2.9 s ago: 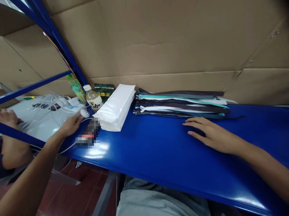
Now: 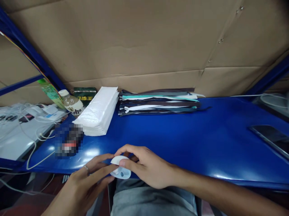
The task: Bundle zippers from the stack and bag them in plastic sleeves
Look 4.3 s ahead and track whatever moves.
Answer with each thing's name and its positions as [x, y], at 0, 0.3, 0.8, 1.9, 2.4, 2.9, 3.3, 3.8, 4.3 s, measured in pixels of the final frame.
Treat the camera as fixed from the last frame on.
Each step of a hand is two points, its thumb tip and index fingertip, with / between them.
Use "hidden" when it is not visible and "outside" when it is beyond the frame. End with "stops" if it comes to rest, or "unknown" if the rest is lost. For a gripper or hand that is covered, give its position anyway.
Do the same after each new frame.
white earbud case: [121, 168] [121, 168] [119, 167] [50, 122] [60, 120] [69, 118] stops
white earbud: hidden hidden [109, 164] hidden hidden hidden hidden hidden [99, 158]
left hand: [108, 181]/[116, 161] [111, 182]/[119, 168] [105, 172]/[120, 168] [58, 125]/[52, 131] unknown
right hand: [118, 163]/[113, 159] [116, 166]/[112, 158] [111, 166]/[112, 159] [117, 159]/[114, 152] [123, 161]/[121, 157] [123, 163]/[120, 160] [123, 164]/[120, 161] [123, 165]/[120, 161] [125, 161]/[119, 154]

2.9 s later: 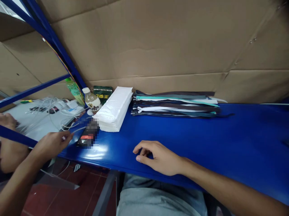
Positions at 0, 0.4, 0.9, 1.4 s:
right hand: [137, 158]/[134, 155] [137, 159]/[134, 156] [137, 160]/[134, 157] [140, 156]/[134, 149]

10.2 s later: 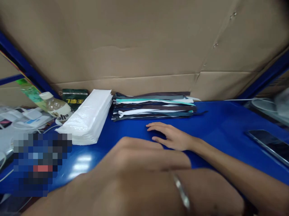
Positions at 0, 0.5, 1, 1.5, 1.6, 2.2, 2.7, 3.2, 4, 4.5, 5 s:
white zipper: [153, 111] [153, 111] [153, 111] [154, 111] [154, 110] [152, 110] [152, 110] [154, 108] [163, 107] [139, 121] [136, 120]
right hand: [154, 139]/[147, 132] [153, 139]/[146, 133] [158, 132]/[152, 127] [158, 132]/[152, 127] [158, 132]/[152, 127] [151, 134]/[151, 133] [153, 131]/[150, 131] [152, 132]/[149, 134] unknown

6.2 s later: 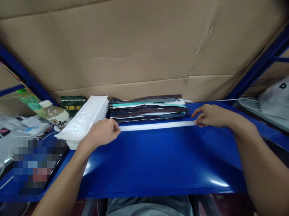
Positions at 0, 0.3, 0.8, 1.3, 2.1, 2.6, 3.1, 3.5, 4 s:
white zipper: [157, 126] [153, 132] stops
dark brown zipper: hidden [151, 111] [150, 111] [152, 111] [145, 116] [153, 119] [150, 113] [147, 119] [143, 121]
left hand: [118, 129]/[113, 135] [120, 121]/[114, 125] [117, 116]/[117, 116] [126, 118]/[125, 118] [149, 140]/[149, 134] [136, 128]/[136, 129] [114, 114]/[112, 113] [137, 125]/[136, 121] [145, 132]/[143, 131]

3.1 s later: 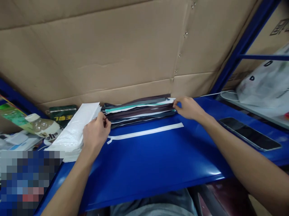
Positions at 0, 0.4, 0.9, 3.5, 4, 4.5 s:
dark brown zipper: [142, 115] [140, 121] [135, 123] [140, 133] stops
left hand: [107, 120]/[105, 119] [130, 128]/[128, 124] [139, 134]/[137, 134] [107, 117]/[108, 112] [107, 113]/[111, 110] [105, 115]/[109, 111]

